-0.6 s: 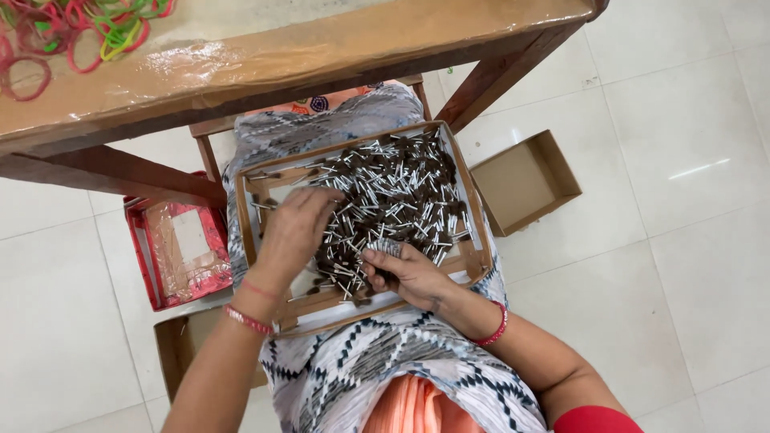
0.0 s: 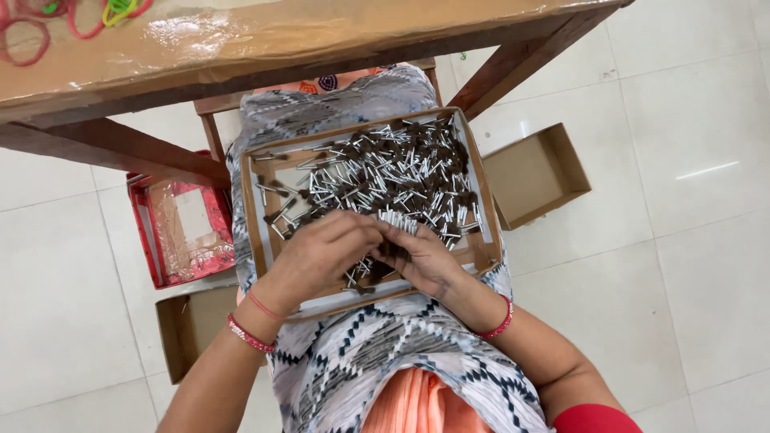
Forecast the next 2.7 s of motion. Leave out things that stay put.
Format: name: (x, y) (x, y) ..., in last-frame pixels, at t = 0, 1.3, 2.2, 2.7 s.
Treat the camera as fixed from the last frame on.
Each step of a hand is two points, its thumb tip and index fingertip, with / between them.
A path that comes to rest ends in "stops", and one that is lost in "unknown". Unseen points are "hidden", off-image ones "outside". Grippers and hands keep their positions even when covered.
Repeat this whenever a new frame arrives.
left hand: (361, 240)/(365, 226) (365, 226)/(365, 209) (367, 236)/(374, 210) (341, 239)/(340, 223)
right hand: (394, 219)/(378, 226) (386, 227)/(375, 225) (367, 254)/(359, 241) (387, 220)/(376, 225)

